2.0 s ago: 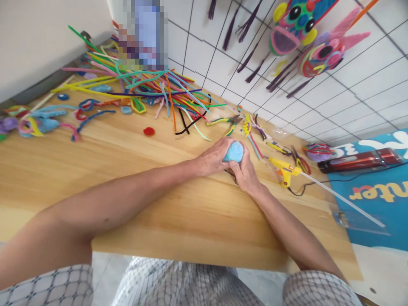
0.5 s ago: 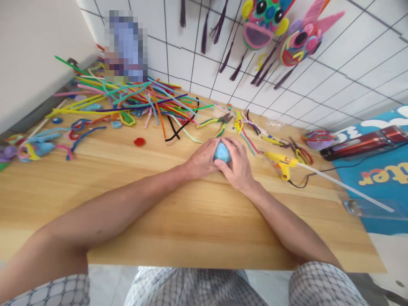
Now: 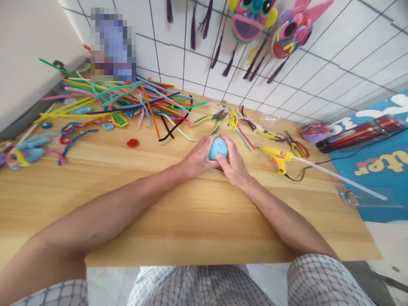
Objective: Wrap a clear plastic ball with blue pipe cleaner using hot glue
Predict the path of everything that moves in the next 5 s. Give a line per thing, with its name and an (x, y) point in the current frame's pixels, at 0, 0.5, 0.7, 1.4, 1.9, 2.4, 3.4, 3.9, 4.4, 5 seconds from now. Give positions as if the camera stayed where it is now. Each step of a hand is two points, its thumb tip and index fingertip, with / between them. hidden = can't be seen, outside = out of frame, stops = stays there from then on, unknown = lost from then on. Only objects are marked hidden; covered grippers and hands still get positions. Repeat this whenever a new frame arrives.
left hand: (221, 162)/(221, 137) (229, 178)/(230, 140) (228, 171)/(222, 139) (227, 170)/(223, 138) (229, 176)/(228, 141) (227, 166)/(219, 136) (219, 147)/(221, 137) (219, 148)/(221, 139) (222, 158)/(219, 141) (221, 157)/(220, 137)
right hand: (216, 156)/(219, 135) (213, 159)/(218, 139) (216, 158)/(220, 138) (212, 162)/(221, 136) (210, 165)/(219, 136) (213, 163)/(221, 140) (221, 158)/(226, 137) (222, 159)/(226, 137) unknown

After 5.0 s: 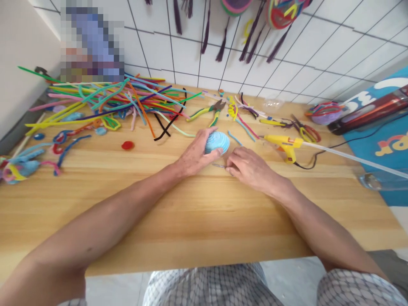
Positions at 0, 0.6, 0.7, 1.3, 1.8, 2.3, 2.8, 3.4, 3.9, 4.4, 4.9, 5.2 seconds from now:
small metal scissors: (224, 167) (239, 152) (237, 151) (232, 154) (232, 156) (232, 159) (234, 159) (233, 161) (233, 164) (233, 166) stops
right hand: (228, 167)/(228, 169) (235, 151)/(232, 151) (233, 146)/(233, 153) (227, 150)/(231, 158) (228, 151)/(231, 159) (227, 153)/(231, 161) (228, 152)/(231, 160) (227, 155)/(232, 163) stops

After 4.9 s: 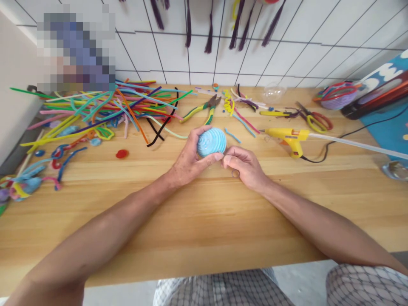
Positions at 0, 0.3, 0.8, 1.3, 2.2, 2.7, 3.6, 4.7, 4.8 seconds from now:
small metal scissors: (231, 169) (231, 169) (228, 162) (229, 152) hidden hidden hidden hidden hidden
left hand: (221, 158)/(211, 128) (221, 159)/(212, 129) (221, 156)/(211, 130) (213, 152)/(207, 131) (220, 161)/(216, 134) (220, 162)/(217, 134) (220, 165)/(220, 134) (218, 153)/(209, 129) (220, 156)/(208, 126)
right hand: (223, 157)/(228, 166) (222, 158)/(227, 166) (221, 157)/(229, 166) (229, 150)/(230, 149) (217, 162)/(216, 136) (217, 162)/(217, 136) (217, 163)/(218, 135) (216, 163)/(222, 133) (216, 163)/(222, 133)

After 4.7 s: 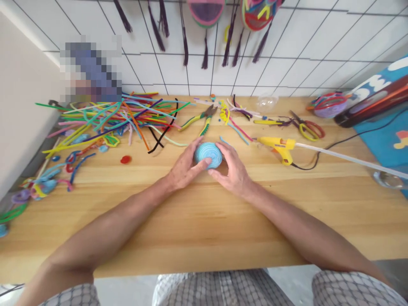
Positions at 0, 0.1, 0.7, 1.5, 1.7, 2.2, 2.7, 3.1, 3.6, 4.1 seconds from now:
clear plastic ball wrapped with blue pipe cleaner: (208, 156) (209, 156) (211, 158) (217, 155) (216, 155) (212, 163) (220, 198) stops
left hand: (210, 160)/(204, 137) (212, 163)/(203, 136) (207, 155)/(212, 145) (197, 144)/(199, 149) (198, 144)/(197, 149) (209, 157)/(196, 161) (209, 182)/(197, 188) (205, 193)/(195, 199) stops
right hand: (209, 170)/(214, 143) (209, 170)/(214, 143) (208, 172)/(213, 145) (213, 167)/(223, 141) (212, 169)/(222, 141) (213, 171)/(213, 155) (218, 187)/(212, 191) (209, 192)/(205, 199) (208, 191)/(207, 200) (213, 191)/(212, 203)

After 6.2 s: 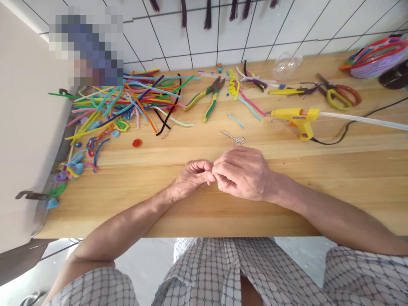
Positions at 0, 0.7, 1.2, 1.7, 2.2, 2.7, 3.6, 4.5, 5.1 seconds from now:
right hand: (219, 167)/(219, 178) (217, 168)/(217, 177) (214, 177)/(215, 179) (211, 177)/(215, 180) (210, 176)/(214, 180) (211, 175)/(217, 181) (212, 175)/(216, 179) (215, 170)/(212, 169) (213, 172)/(212, 169)

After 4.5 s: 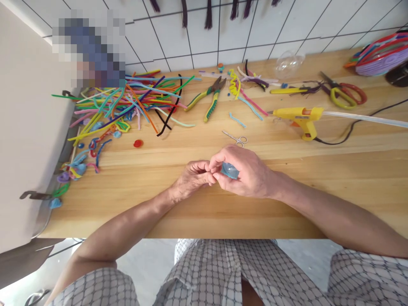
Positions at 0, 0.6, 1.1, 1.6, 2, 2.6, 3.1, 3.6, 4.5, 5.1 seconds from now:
clear plastic ball wrapped with blue pipe cleaner: (230, 170) (230, 170) (230, 170) (230, 170) (230, 170) (230, 170) (228, 170) (213, 166) stops
left hand: (218, 178)/(210, 182) (217, 177)/(211, 181) (214, 176)/(210, 179) (212, 175)/(211, 178) (212, 173)/(211, 177) (210, 165)/(207, 159) (227, 186)/(225, 152) (224, 179)/(210, 146) (218, 183)/(210, 142) (222, 189)/(209, 146)
right hand: (215, 171)/(212, 170) (213, 173)/(212, 170) (211, 177)/(209, 171) (209, 177)/(205, 171) (210, 176)/(207, 171) (233, 148)/(227, 143) (230, 183)/(229, 148) (213, 180)/(216, 145) (216, 176)/(218, 144) (216, 176)/(220, 144)

